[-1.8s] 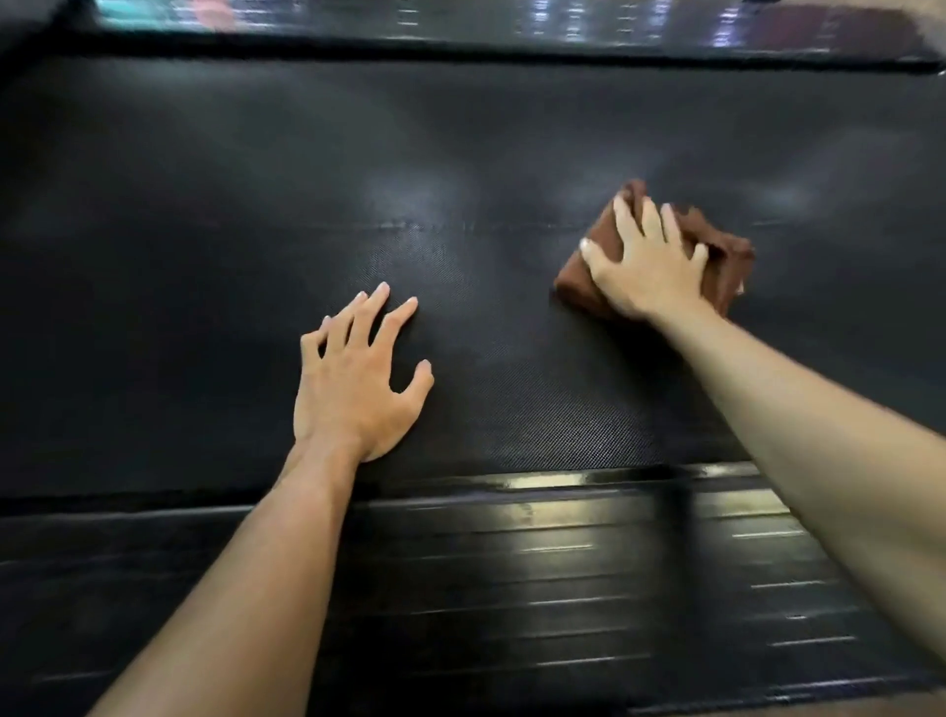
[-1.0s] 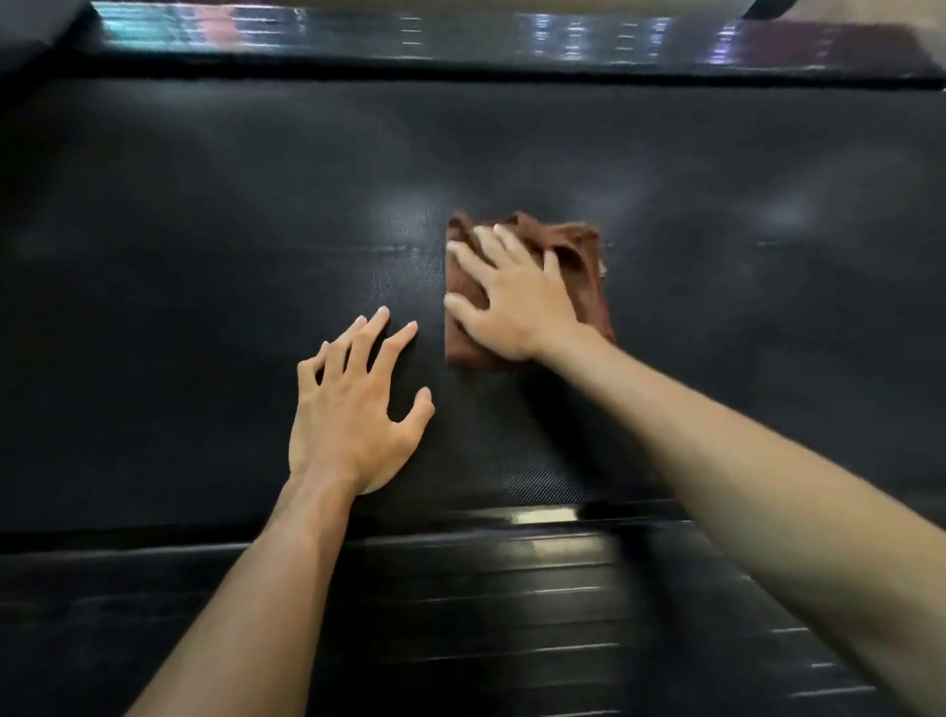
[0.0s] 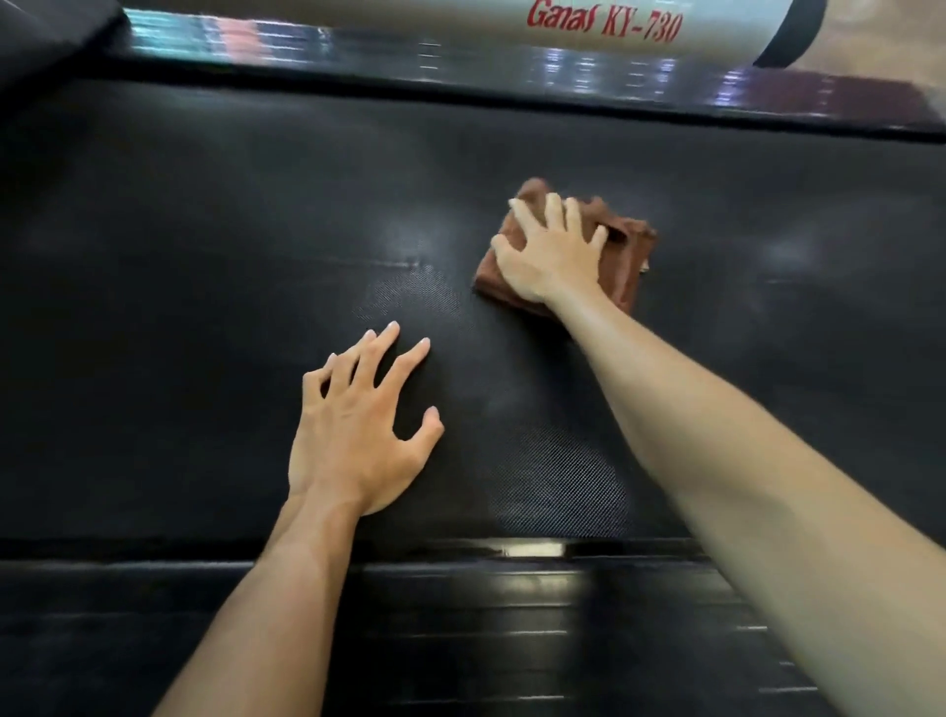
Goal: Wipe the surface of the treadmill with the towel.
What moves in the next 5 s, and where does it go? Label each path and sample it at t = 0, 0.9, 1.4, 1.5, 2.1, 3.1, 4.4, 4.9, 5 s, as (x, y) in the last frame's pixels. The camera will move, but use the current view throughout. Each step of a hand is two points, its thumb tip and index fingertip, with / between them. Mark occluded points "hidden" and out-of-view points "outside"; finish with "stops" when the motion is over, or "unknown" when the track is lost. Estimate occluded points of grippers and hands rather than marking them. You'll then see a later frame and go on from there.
brown folded towel: (565, 254) (579, 233) (607, 237) (572, 264) (555, 365) (559, 340) (635, 398) (515, 368) (524, 370)
left hand: (432, 408)/(421, 341) (430, 407)/(420, 337) (431, 404)/(419, 336) (432, 406)/(420, 338) (433, 409)/(420, 342) (433, 410)/(420, 343) (431, 408)/(418, 340) (437, 376)/(416, 329) (483, 369)/(473, 324)
right hand: (497, 238)/(516, 205) (516, 215)/(540, 184) (543, 212)/(564, 187) (502, 246)/(519, 214) (474, 360)/(483, 301) (484, 329)/(506, 272) (551, 383)/(566, 325) (522, 327)/(544, 283) (583, 320)/(599, 286)

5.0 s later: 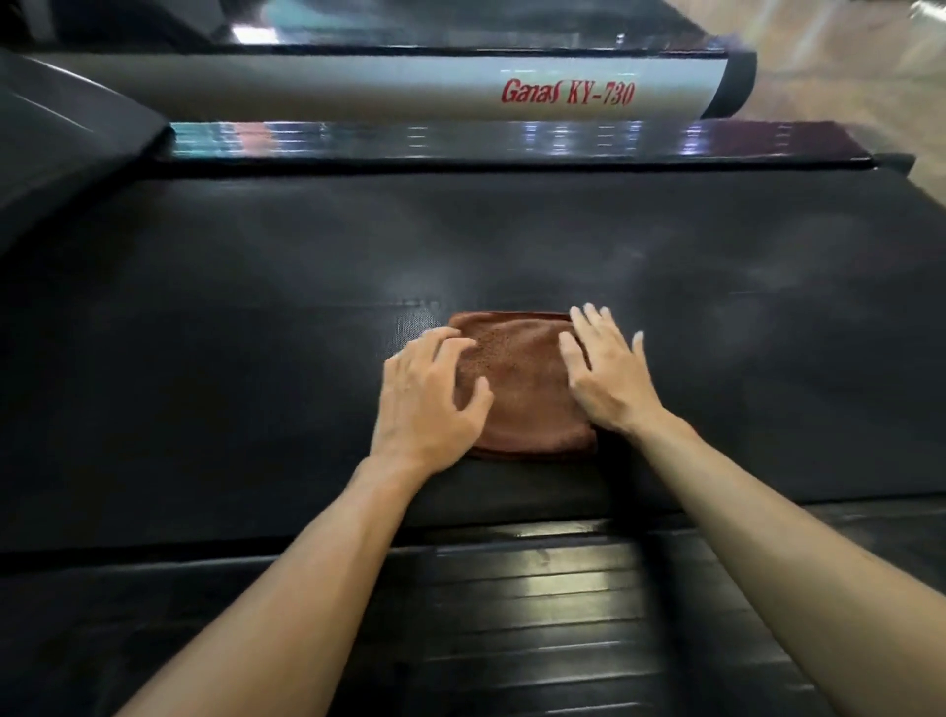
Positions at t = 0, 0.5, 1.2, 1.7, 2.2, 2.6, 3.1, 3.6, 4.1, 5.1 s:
brown folded towel: (520, 383) (379, 406) (489, 353) (493, 347) (614, 268) (596, 222) (576, 213) (540, 211) (449, 208) (584, 215)
left hand: (485, 381)/(474, 347) (419, 397)/(400, 344) (529, 350)/(508, 297) (495, 377)/(466, 312) (480, 267)/(448, 221) (437, 276)/(390, 235) (438, 276)/(380, 236) (436, 283)/(371, 240) stops
right hand: (566, 337)/(578, 310) (585, 357)/(594, 326) (592, 351)/(600, 320) (549, 303)/(562, 277) (615, 259)/(632, 230) (566, 205)/(603, 190) (536, 210)/(550, 189) (500, 207)/(509, 190) (417, 207)/(413, 190) (541, 215)/(553, 194)

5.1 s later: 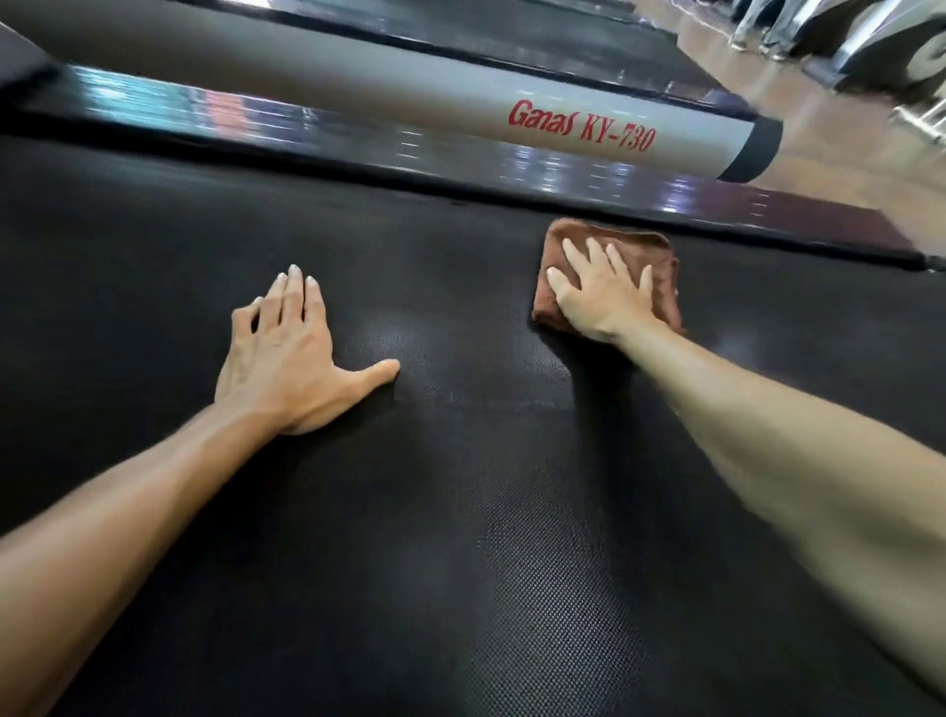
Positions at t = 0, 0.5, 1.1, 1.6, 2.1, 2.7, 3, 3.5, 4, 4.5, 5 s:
brown folded towel: (608, 282) (621, 352) outside outside outside outside (869, 548) (857, 516) (886, 498) (904, 488) (894, 484)
left hand: (399, 359)/(306, 278) (438, 429)/(339, 335) outside/(703, 554) (749, 674)/(688, 551) (739, 669)/(688, 554) (735, 666)/(684, 552) (732, 667)/(684, 554) (738, 667)/(685, 554) (708, 651)/(685, 553) (711, 651)/(687, 551) (733, 669)/(684, 555)
right hand: (553, 275)/(569, 247) (559, 354)/(575, 304) outside/(927, 568) outside/(836, 587) outside/(832, 571) outside/(885, 582) (792, 537)/(800, 461) (784, 497)/(789, 435) (815, 469)/(835, 424) (832, 458)/(850, 415) (835, 449)/(853, 413)

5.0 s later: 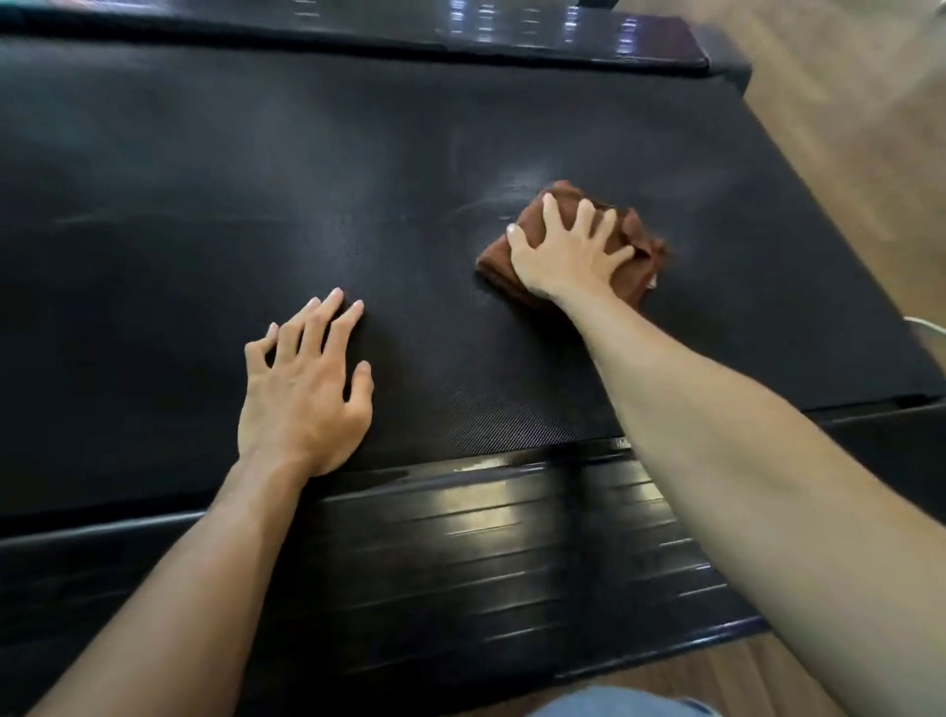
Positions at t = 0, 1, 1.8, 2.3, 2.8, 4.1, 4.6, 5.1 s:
brown folded towel: (572, 251) (598, 252) (469, 251) (471, 220) (489, 212) (545, 307) (481, 279) (480, 269)
right hand: (515, 226)/(552, 200) (539, 233)/(565, 203) (407, 253)/(405, 208) (408, 215)/(416, 173) (425, 201)/(439, 164) (475, 301)/(485, 249) (407, 277)/(416, 226) (407, 256)/(420, 218)

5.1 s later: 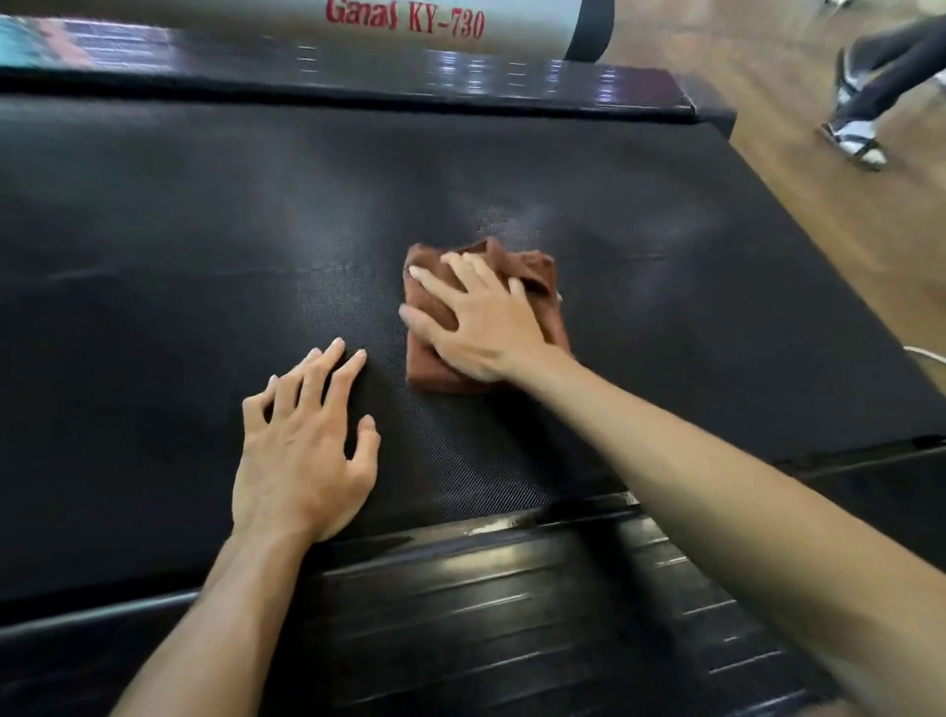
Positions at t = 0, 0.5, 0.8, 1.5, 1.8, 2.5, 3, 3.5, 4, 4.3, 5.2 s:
brown folded towel: (483, 316) (465, 265) (557, 280) (479, 253) (570, 332) (545, 288) (577, 314) (635, 330) (607, 344) (672, 360) (615, 377)
left hand: (365, 420)/(353, 358) (365, 421)/(354, 357) (367, 420)/(356, 359) (367, 422)/(356, 359) (364, 420)/(352, 357) (363, 420)/(353, 358) (363, 419)/(354, 357) (363, 418)/(355, 356) (363, 415)/(353, 352) (397, 411)/(370, 357) (598, 410)/(567, 358)
right hand: (409, 306)/(421, 266) (400, 258)/(412, 225) (500, 252)/(530, 228) (414, 242)/(437, 210) (505, 310)/(531, 273) (477, 267)/(506, 234) (506, 296)/(532, 257) (563, 307)/(595, 269) (532, 328)/(558, 284) (604, 350)/(616, 301) (599, 330)/(587, 290)

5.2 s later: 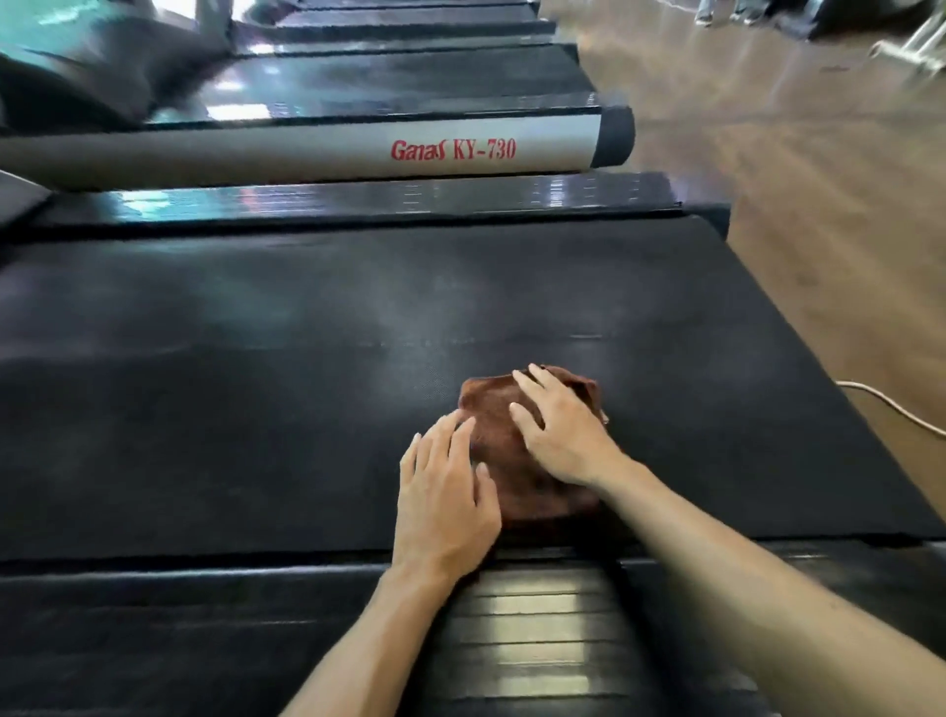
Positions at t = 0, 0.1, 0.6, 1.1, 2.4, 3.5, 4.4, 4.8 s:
brown folded towel: (532, 445) (533, 443) (412, 399) (409, 440) (614, 448) (678, 452) (650, 466) (653, 434)
left hand: (480, 469)/(471, 424) (513, 462)/(508, 428) (452, 393)/(439, 354) (458, 435)/(439, 387) (598, 445)/(578, 390) (528, 447)/(515, 404) stops
right hand: (511, 402)/(515, 368) (554, 396)/(559, 363) (532, 417)/(534, 367) (527, 410)/(526, 370) (640, 426)/(648, 380) (606, 444)/(619, 388) (591, 458)/(601, 401) (585, 418)/(589, 383)

